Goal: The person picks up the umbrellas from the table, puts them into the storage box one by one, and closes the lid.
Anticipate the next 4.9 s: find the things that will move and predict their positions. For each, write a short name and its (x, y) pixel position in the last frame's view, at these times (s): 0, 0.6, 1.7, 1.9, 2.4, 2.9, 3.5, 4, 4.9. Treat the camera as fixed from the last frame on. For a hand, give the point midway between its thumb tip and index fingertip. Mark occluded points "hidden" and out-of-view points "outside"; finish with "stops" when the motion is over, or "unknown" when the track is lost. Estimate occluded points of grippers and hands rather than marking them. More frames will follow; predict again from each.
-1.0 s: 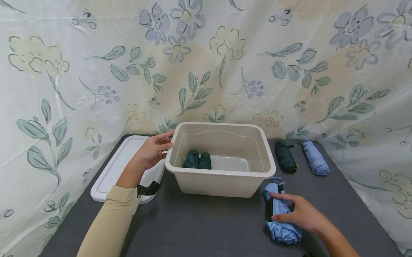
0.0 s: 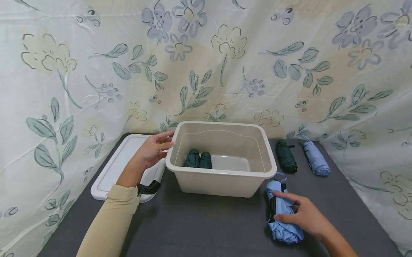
bulky light blue folded umbrella: (283, 211) (287, 204) (301, 178) (304, 171) (297, 157) (278, 146) (254, 138) (236, 142) (219, 152)
right hand: (276, 204) (282, 197) (298, 170) (299, 162) (292, 148) (272, 138) (248, 128) (231, 133) (216, 146)

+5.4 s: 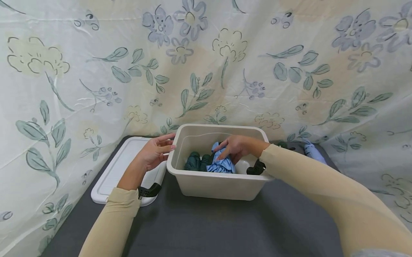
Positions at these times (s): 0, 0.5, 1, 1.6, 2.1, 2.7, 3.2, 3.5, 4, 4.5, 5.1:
right hand: (217, 156) (218, 157) (220, 146) (233, 131) (259, 122) (292, 133) (313, 139) (319, 144) (323, 152) (319, 154) (317, 156)

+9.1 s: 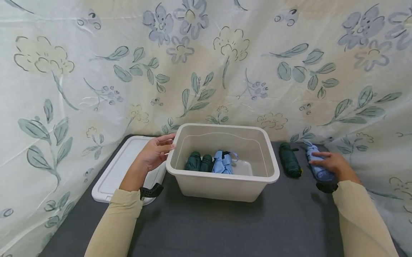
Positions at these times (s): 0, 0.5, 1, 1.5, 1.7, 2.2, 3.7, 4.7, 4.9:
slim lavender-blue folded umbrella: (319, 163) (319, 165) (317, 161) (312, 161) (307, 160) (302, 154) (249, 149) (242, 159) (243, 160)
right hand: (316, 158) (315, 160) (315, 156) (309, 156) (305, 155) (298, 146) (245, 142) (235, 154) (236, 156)

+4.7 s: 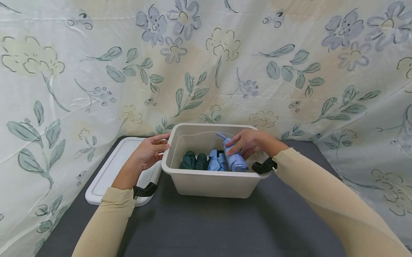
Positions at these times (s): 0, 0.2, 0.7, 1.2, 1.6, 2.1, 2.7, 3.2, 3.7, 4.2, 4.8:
right hand: (228, 152) (229, 153) (230, 152) (241, 137) (256, 130) (276, 128) (286, 137) (285, 143) (281, 147) (279, 150) (279, 151)

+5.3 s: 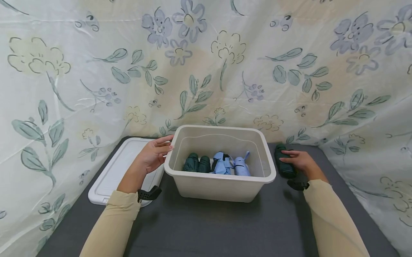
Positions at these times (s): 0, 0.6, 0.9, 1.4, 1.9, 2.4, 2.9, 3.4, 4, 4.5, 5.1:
dark green folded umbrella: (285, 161) (284, 161) (284, 161) (284, 161) (282, 162) (283, 165) (283, 164) (284, 162) (284, 153) (274, 146) (253, 146)
right hand: (284, 156) (283, 156) (283, 156) (283, 156) (281, 157) (282, 161) (282, 158) (283, 154) (282, 144) (273, 136) (250, 137)

